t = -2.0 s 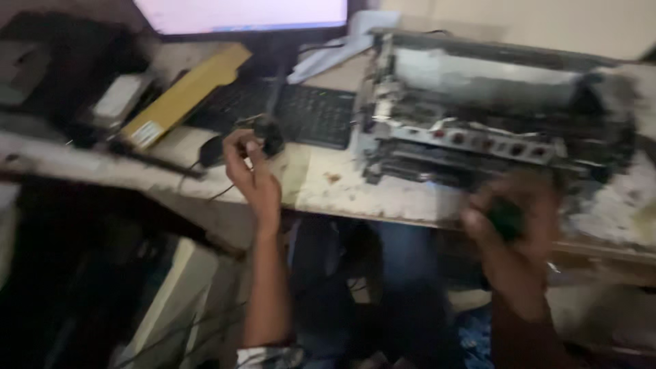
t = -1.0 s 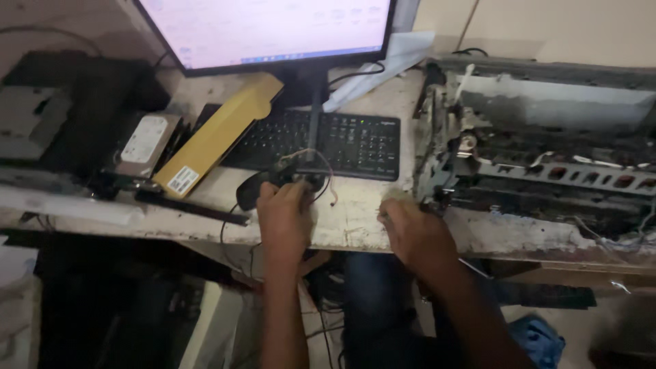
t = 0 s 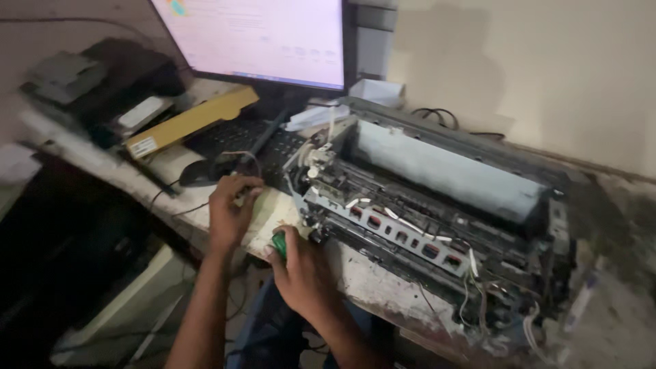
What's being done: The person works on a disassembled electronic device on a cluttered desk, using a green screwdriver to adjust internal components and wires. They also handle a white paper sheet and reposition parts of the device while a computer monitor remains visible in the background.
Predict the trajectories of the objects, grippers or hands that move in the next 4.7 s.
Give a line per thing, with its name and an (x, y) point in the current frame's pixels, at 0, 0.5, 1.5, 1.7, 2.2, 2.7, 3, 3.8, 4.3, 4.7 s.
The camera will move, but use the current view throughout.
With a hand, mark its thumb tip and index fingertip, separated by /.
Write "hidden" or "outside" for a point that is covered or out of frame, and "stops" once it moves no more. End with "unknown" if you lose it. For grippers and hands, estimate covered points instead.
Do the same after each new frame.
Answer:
green-handled screwdriver: (280, 244) (299, 240) (286, 206) (283, 204) (351, 111) (317, 103) (311, 107) (299, 108) (261, 131) (291, 126)
left hand: (258, 191)/(258, 181) (262, 191)/(262, 184) (267, 209)/(265, 202) (267, 207)/(263, 201) (294, 193)/(285, 160) (284, 180)/(306, 164) (279, 181)/(310, 170) (277, 183)/(309, 176) (274, 183)/(309, 179) (293, 182)/(278, 162)
right hand: (270, 249)/(279, 229) (286, 244)/(297, 225) (297, 207)/(312, 181) (291, 203)/(307, 177) (351, 103)/(425, 45) (321, 107)/(336, 27) (308, 113)/(327, 37) (290, 114)/(299, 46) (264, 102)/(241, 46) (279, 93)/(283, 55)

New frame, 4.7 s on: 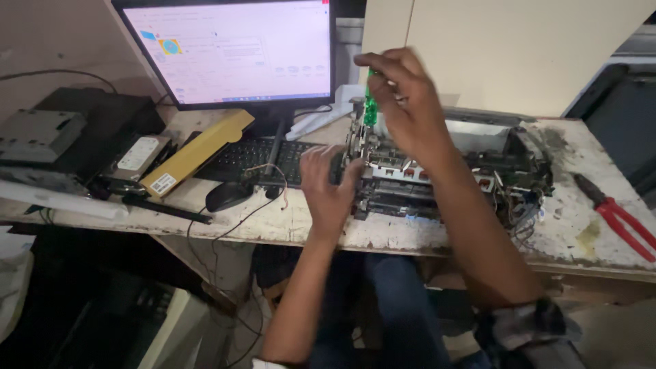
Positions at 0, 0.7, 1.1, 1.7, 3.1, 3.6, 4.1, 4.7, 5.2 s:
green-handled screwdriver: (370, 113) (371, 114) (375, 113) (370, 114) hidden hidden (368, 88) (402, 58) (387, 86)
left hand: (357, 161)/(344, 148) (362, 123)/(369, 120) (373, 126)/(376, 119) (382, 132)/(381, 120) unknown
right hand: (360, 91)/(359, 65) (360, 85)/(354, 58) (368, 92)/(371, 59) (368, 102)/(367, 63) unknown

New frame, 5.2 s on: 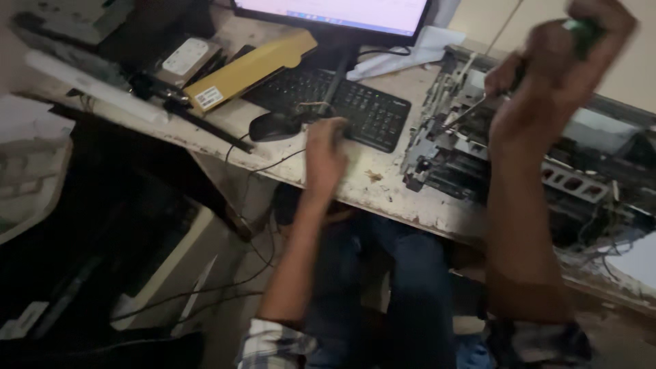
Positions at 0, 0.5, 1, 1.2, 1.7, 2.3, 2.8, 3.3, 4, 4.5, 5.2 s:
green-handled screwdriver: (523, 72) (497, 158) (480, 213) (476, 229) (471, 234) (471, 234) (474, 237) (469, 236) (471, 235) (463, 228) outside
left hand: (337, 138)/(347, 119) (319, 143)/(323, 124) (337, 135)/(330, 126) (326, 144)/(325, 133) (327, 144)/(326, 137) (339, 141)/(329, 136) (338, 140)/(330, 130) (332, 143)/(339, 136) (357, 143)/(360, 130) (499, 112)/(507, 107) (484, 109)/(490, 86)
right hand: (568, 46)/(565, 28) (441, 210)/(432, 198) (402, 206)/(397, 194) (402, 209)/(395, 196) (400, 210)/(398, 201) (400, 210)/(398, 200) (404, 215)/(399, 203) (404, 214)/(395, 202) (404, 212)/(397, 203) (403, 227)/(411, 219) outside

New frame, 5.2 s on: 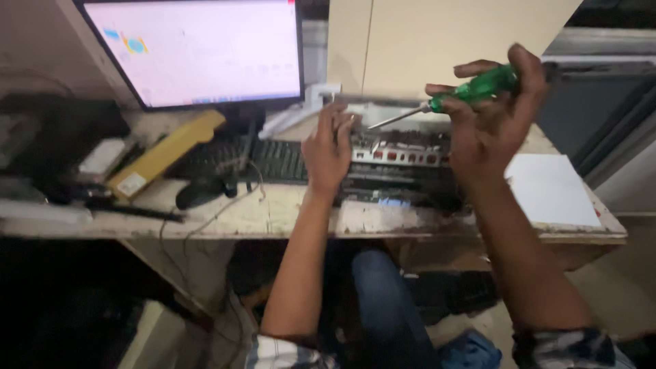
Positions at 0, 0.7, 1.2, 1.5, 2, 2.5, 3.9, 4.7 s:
green-handled screwdriver: (451, 99) (427, 82) (418, 74) (413, 67) (380, 44) (354, 42) (343, 42) (341, 43)
left hand: (344, 121)/(341, 105) (345, 121)/(345, 105) (348, 120)/(342, 103) (346, 119)/(335, 98) (320, 126)/(327, 108) (317, 125)/(328, 106) (316, 127)/(328, 106) (318, 124)/(331, 100)
right hand: (455, 96)/(513, 52) (435, 79)/(485, 26) (427, 66)/(468, 12) (419, 53)/(462, 2) (380, 38)/outside (350, 38)/outside (341, 24)/outside (337, 9)/outside

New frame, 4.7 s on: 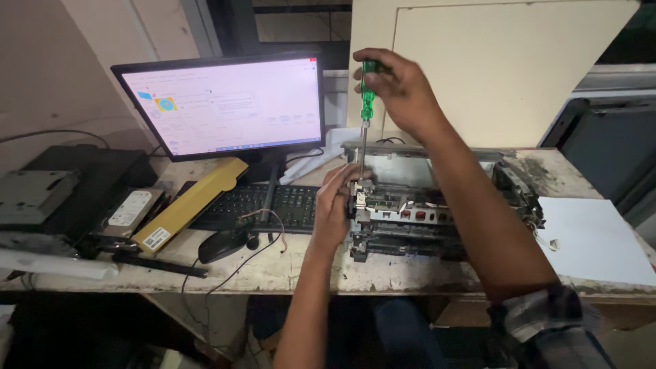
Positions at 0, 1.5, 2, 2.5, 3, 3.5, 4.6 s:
green-handled screwdriver: (367, 108) (370, 111) (367, 112) (368, 111) (366, 112) (371, 112) outside
left hand: (344, 188)/(357, 162) (344, 188)/(357, 165) (343, 186)/(355, 163) (342, 187)/(353, 163) (341, 191)/(347, 162) (341, 191)/(347, 163) (332, 226)/(319, 204)
right hand: (363, 78)/(354, 58) (358, 91)/(361, 63) (357, 86)/(355, 62) (357, 83)/(359, 57) (360, 81)/(357, 64) (357, 90)/(364, 65) outside

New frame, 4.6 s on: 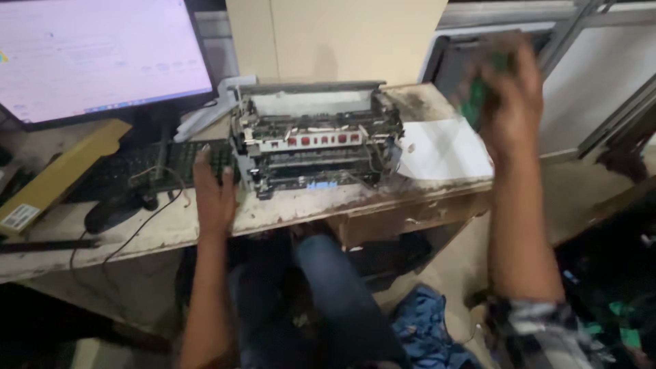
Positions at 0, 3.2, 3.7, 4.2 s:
green-handled screwdriver: (475, 106) hidden hidden (349, 232)
white paper sheet: (443, 150) hidden hidden (332, 253)
left hand: (225, 159)/(209, 142) (240, 171)/(234, 166) (242, 167)/(235, 164) (243, 220)/(240, 188)

